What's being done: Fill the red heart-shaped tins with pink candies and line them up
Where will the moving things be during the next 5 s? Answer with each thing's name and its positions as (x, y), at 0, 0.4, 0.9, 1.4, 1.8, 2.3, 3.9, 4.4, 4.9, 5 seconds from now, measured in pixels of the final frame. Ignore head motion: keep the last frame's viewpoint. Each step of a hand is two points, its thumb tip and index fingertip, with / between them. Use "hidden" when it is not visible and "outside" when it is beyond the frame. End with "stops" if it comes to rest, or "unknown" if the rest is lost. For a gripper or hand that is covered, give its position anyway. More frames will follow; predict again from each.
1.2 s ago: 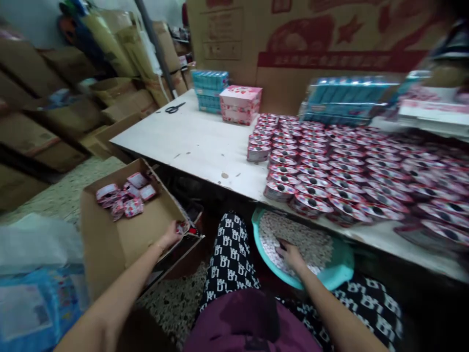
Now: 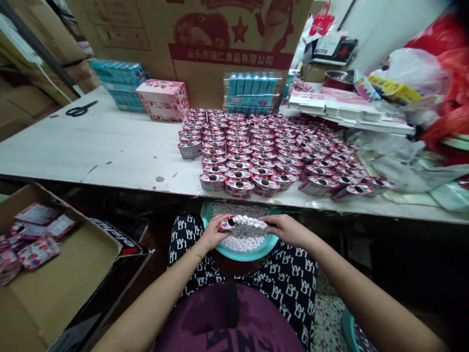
metal scoop: (251, 222) (241, 224) (255, 225) (237, 221) (239, 222) (247, 215) (238, 236) (250, 236) stops
open cardboard box: (51, 274) (51, 274) (51, 274) (51, 274) (51, 274) (51, 274) hidden (39, 313) (55, 310) (58, 311)
red heart-shaped tin: (226, 224) (227, 226) (213, 217) (201, 219) (219, 223) (212, 222) (191, 157) stops
left hand: (232, 233)/(233, 217) (233, 231)/(234, 219) (218, 222)/(213, 211) (207, 223)/(202, 214) (225, 227)/(224, 217) (216, 230)/(211, 217) unknown
right hand: (266, 229)/(256, 224) (256, 224)/(253, 225) (263, 227)/(258, 225) (245, 229)/(241, 221) (256, 225)/(249, 222) (261, 220)/(253, 212) (230, 254)/(229, 247) (196, 286)/(196, 276) (142, 288)/(140, 275) (138, 282)/(139, 280)

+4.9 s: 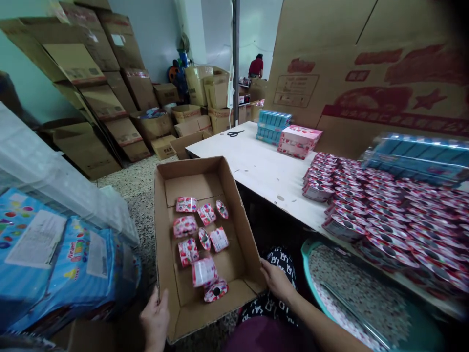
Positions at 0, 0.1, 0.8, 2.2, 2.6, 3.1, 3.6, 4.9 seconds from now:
metal scoop: (355, 315) (355, 315) (355, 315) hidden (346, 289) (363, 281) (350, 295) (384, 286)
open cardboard box: (203, 240) (204, 239) (242, 226) stops
red heart-shaped tin: hidden hidden (188, 254) (317, 264) (321, 257) (340, 273) (325, 257) (324, 246)
left hand: (165, 289)/(157, 282) (165, 280)/(157, 273) (194, 243)/(188, 229) (333, 264)/(324, 257) (335, 267)/(328, 252) (347, 280)/(354, 270) (338, 266)/(333, 251) (338, 256)/(333, 241)
right hand: (261, 270)/(256, 259) (258, 263)/(253, 261) (269, 262)/(262, 255) unknown

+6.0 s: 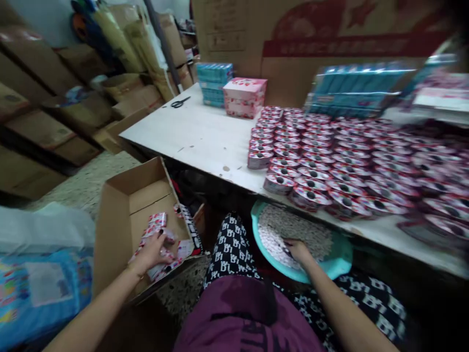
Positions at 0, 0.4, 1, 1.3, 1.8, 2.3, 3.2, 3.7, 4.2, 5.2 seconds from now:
metal scoop: (286, 243) (292, 238) (316, 235) (319, 231) (306, 225) (304, 226) (301, 226) (312, 242) (299, 250) (295, 250)
red heart-shaped tin: (160, 256) (200, 246) (274, 228) (278, 222) (283, 224) (267, 215) (276, 222) (268, 218) (260, 205) (259, 165)
right hand: (287, 245)/(279, 243) (299, 246)/(292, 242) (329, 250)/(318, 243) (336, 246)/(323, 240) (322, 230)/(314, 230) unknown

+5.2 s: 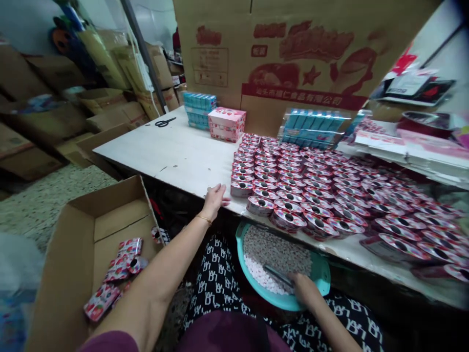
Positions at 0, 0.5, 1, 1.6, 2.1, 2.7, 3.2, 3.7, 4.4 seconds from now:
metal scoop: (278, 275) (265, 261) (270, 255) (292, 265) (285, 259) (267, 258) (281, 250) (282, 256) (287, 250)
red heart-shaped tin: (159, 236) (154, 237) (159, 224) (269, 258) (266, 255) (248, 240) (255, 245) (265, 252) (262, 250)
left hand: (222, 186)/(218, 183) (163, 242)/(159, 233) (162, 235)/(151, 222) (269, 267)/(277, 255) (263, 261)/(270, 251) (248, 246)/(250, 235) (254, 252)/(259, 239) (261, 259)/(268, 247) (261, 257)/(265, 245)
right hand: (299, 285)/(287, 282) (271, 269)/(262, 263) (279, 264)/(274, 259) (318, 275)/(307, 275) (300, 266)/(298, 271) (275, 266)/(267, 260) (301, 264)/(290, 257) (303, 263)/(298, 265) (304, 264)/(299, 259)

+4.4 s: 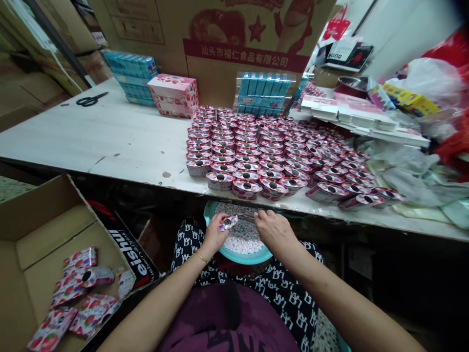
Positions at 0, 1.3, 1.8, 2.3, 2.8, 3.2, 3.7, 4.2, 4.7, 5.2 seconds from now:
metal scoop: (246, 217) (239, 218) (249, 229) (245, 237) (247, 229) (248, 223) (247, 225) (244, 223) (242, 222) (244, 230)
red heart-shaped tin: (228, 223) (221, 224) (195, 175) stops
red heart-shaped tin: (97, 277) (97, 277) (90, 276) (82, 276) (74, 276) (209, 226) (237, 226) (204, 219) (214, 219) (232, 226)
left hand: (226, 229)/(229, 217) (225, 228)/(225, 216) (198, 183)/(190, 168) unknown
right hand: (260, 225)/(257, 223) (257, 225)/(248, 219) (275, 234)/(261, 227) (257, 239)/(251, 240) unknown

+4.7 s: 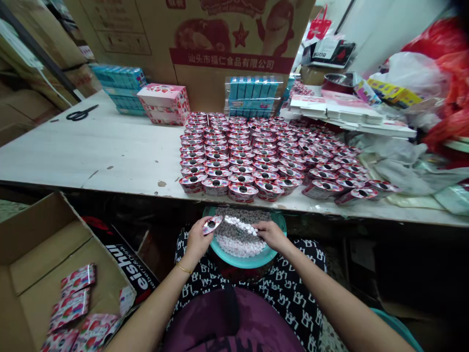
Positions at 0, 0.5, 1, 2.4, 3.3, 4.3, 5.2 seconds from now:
metal scoop: (241, 226) (244, 233) (246, 240) (247, 235) (252, 237) (259, 232) (236, 232)
red heart-shaped tin: (213, 225) (231, 231) (215, 222) (225, 234) (202, 229) (166, 162) (166, 162)
red heart-shaped tin: (78, 279) (78, 279) (78, 279) (78, 279) (78, 279) (78, 279) (83, 289)
left hand: (213, 232)/(213, 219) (225, 239)/(231, 225) (217, 228)/(215, 216) (229, 240)/(229, 227) (207, 235)/(205, 221) (85, 243)/(82, 242) (87, 298)/(75, 280)

